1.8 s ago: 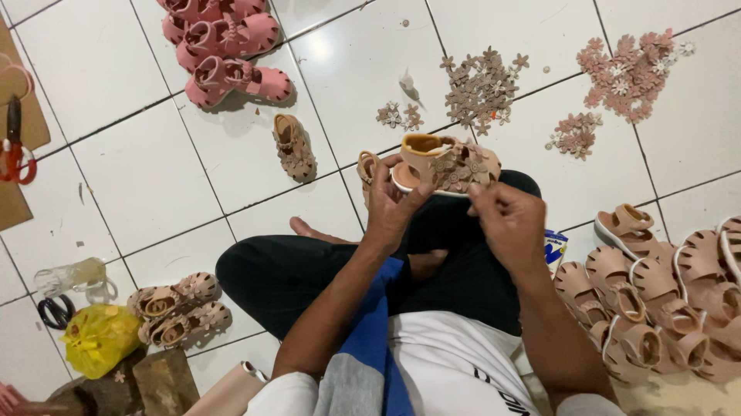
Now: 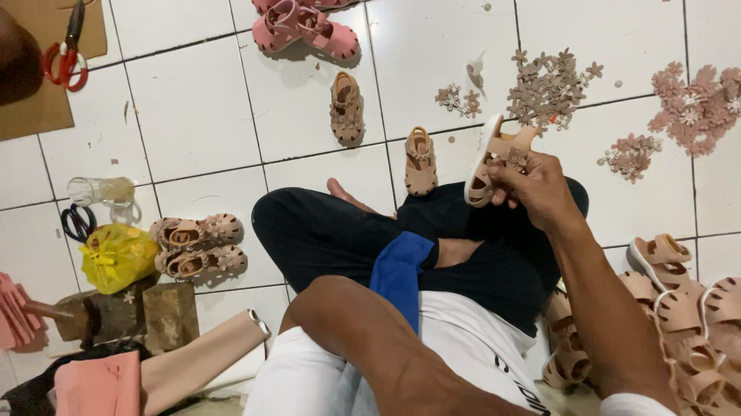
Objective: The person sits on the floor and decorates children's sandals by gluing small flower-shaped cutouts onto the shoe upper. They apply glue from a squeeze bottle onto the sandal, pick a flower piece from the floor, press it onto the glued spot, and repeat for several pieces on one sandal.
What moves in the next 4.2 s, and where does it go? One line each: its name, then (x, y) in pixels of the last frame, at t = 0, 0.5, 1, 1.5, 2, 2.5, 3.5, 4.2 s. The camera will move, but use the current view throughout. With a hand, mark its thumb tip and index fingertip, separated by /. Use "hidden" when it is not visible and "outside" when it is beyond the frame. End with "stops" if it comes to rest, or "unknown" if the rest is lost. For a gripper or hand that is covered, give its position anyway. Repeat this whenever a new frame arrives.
beige sandal covered with flowers: (496, 162) (496, 159) (484, 161) (439, 187) (423, 205) (384, 179) (271, 202) (222, 207)
beige sandal covered with flowers: (346, 109) (346, 109) (346, 109) (346, 109) (346, 109) (346, 109) (345, 110) (327, 147)
right hand: (492, 169)/(488, 170) (494, 164)/(489, 166) (488, 172)/(482, 166) (474, 188)/(482, 149) (442, 205)/(439, 190) (435, 188)/(438, 178) (330, 134)/(363, 99) (360, 165)/(319, 130)

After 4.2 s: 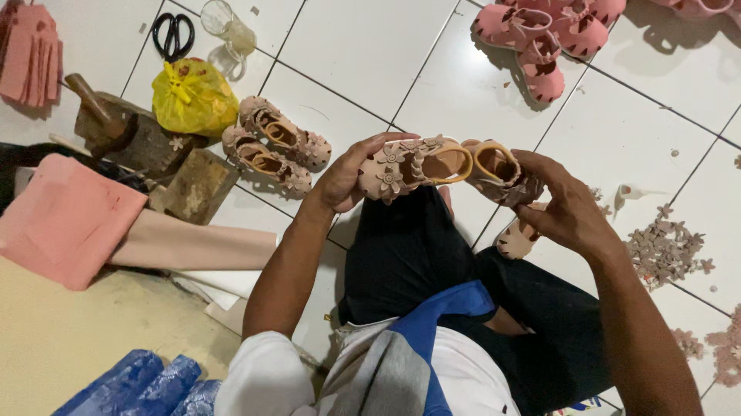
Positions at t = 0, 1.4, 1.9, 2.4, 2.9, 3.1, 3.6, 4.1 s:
beige sandal covered with flowers: (411, 166) (275, 87) (284, 87) (282, 87) (291, 92) stops
beige sandal covered with flowers: (504, 173) (342, 114) (336, 113) (325, 124) stops
beige sandal with plain toe: (520, 233) (520, 233) (520, 233) (520, 233) (526, 228) (539, 225) (520, 225) (550, 195)
left hand: (381, 136)/(417, 138) (330, 88)/(313, 53) (306, 113)/(327, 85) (310, 132)/(320, 111) (444, 158)/(443, 129) (508, 201)/(505, 180) (516, 189)/(544, 215) (541, 159)/(575, 184)
right hand: (517, 210)/(514, 157) (365, 139)/(357, 91) (357, 134)/(351, 97) (458, 149)/(462, 124) (527, 233)/(535, 229) (537, 239)/(543, 232) (584, 237)/(600, 227) (623, 181)/(642, 186)

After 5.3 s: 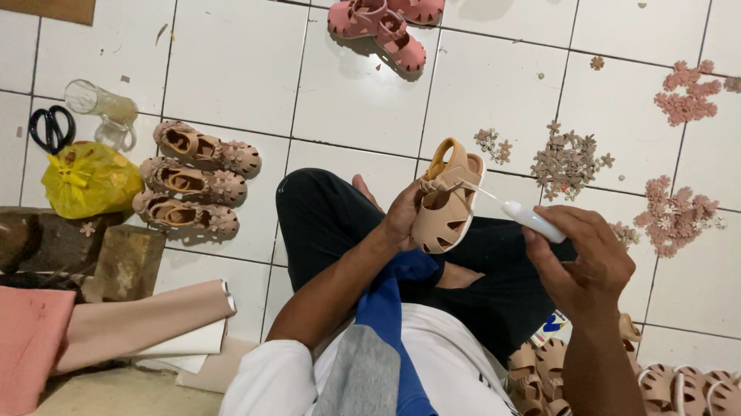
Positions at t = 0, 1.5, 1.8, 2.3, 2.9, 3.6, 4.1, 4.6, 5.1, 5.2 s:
beige sandal with plain toe: (447, 199) (454, 198) (455, 202) (455, 205) (436, 202) (414, 196) (417, 196) (457, 205) (503, 231) (500, 231)
small white glue bottle: (533, 221) (542, 228) (530, 223) (527, 222) (559, 222) (529, 135) (519, 129) stops
left hand: (431, 175)/(459, 179) (435, 176)/(460, 179) (438, 180)/(464, 184) (438, 180)/(467, 188) (423, 180)/(448, 183) (403, 173)/(428, 187) (408, 172)/(434, 189) (454, 184)/(472, 204) (504, 209)/(514, 227) (500, 209)/(510, 227)
right hand: (528, 224)/(544, 209) (537, 227)/(551, 220) (528, 226)/(541, 216) (524, 227)/(537, 217) (554, 226)/(568, 215) (520, 130)/(528, 132) (565, 156)/(564, 151) (596, 229)/(600, 224) (592, 235)/(595, 232) (581, 216)/(583, 212)

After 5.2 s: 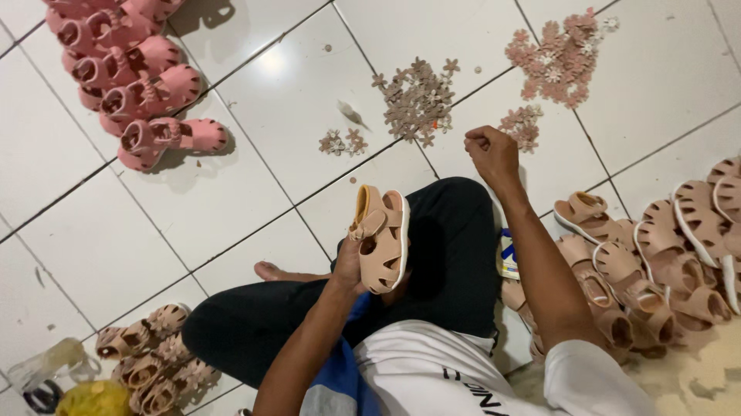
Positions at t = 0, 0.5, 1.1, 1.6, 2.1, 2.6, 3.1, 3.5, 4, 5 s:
beige sandal with plain toe: (381, 238) (339, 251) (329, 249) (327, 261) (327, 257) (333, 252) (335, 256) (335, 258) (336, 259) (331, 299)
small beige flower cutout: hidden hidden (372, 152) (363, 170) (352, 191) (336, 240) (315, 252) (315, 252) (319, 252) hidden
left hand: (365, 222)/(392, 222) (314, 242)/(351, 234) (309, 237)/(338, 229) (306, 250)/(332, 238) (307, 245)/(331, 234) (311, 240)/(336, 229) (310, 244)/(335, 231) (310, 243)/(336, 230) (312, 244)/(339, 234) (334, 251)/(357, 263)
right hand: (465, 139)/(467, 133) (365, 145)/(373, 139) (375, 155)/(379, 143) (356, 174)/(357, 170) (361, 193)/(357, 187) (345, 238)/(344, 234) (321, 251)/(326, 247) (321, 250)/(327, 248) (329, 242)/(335, 237) (345, 301)/(344, 287)

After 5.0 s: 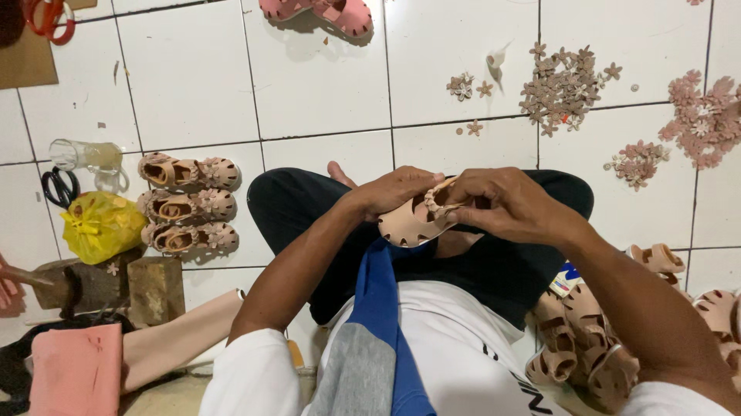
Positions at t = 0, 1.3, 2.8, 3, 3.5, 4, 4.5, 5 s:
beige sandal with plain toe: (419, 217) (421, 222) (405, 160) (401, 150) (421, 127) (418, 128) (413, 127) (411, 129)
small white glue bottle: (496, 64) (496, 64) (496, 64) (502, 59) (508, 128) (504, 196) (482, 196) (477, 198)
left hand: (440, 176)/(445, 201) (443, 185)/(443, 213) (396, 170)/(400, 143) (395, 163)/(397, 131) (390, 123)/(413, 105) (387, 135)/(408, 112) (381, 135)/(402, 111) (379, 137)/(403, 116)
right hand: (451, 219)/(451, 207) (451, 228)/(448, 219) (493, 94)/(514, 80) (487, 59)/(510, 48) (509, 129)/(510, 120) (505, 201)/(517, 183) (483, 199)/(491, 182) (479, 202)/(485, 184)

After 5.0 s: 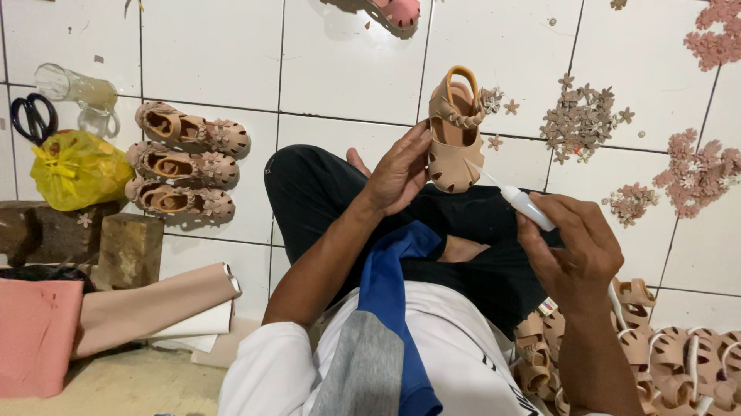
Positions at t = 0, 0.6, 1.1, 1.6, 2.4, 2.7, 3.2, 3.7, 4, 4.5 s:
beige sandal with plain toe: (456, 131) (458, 135) (459, 137) (457, 139) (456, 142) (450, 136) (436, 132) (426, 129) (436, 131) (442, 135)
small white glue bottle: (527, 208) (542, 210) (532, 205) (535, 208) (529, 209) (550, 207) (554, 126) (544, 100) stops
left hand: (425, 132)/(448, 116) (426, 136)/(449, 133) (428, 137)/(454, 132) (426, 139)/(452, 134) (425, 140)/(451, 134) (420, 136)/(444, 125) (409, 128)/(432, 116) (400, 123)/(421, 114) (411, 126)/(434, 118) (415, 131)/(437, 120)
right hand: (522, 213)/(536, 197) (537, 214)/(551, 205) (530, 210)/(541, 197) (531, 212)/(543, 200) (526, 215)/(538, 201) (547, 212)/(556, 201) (537, 122)/(551, 128) (535, 99)/(547, 101) (491, 142)/(501, 144) (508, 156)/(508, 145)

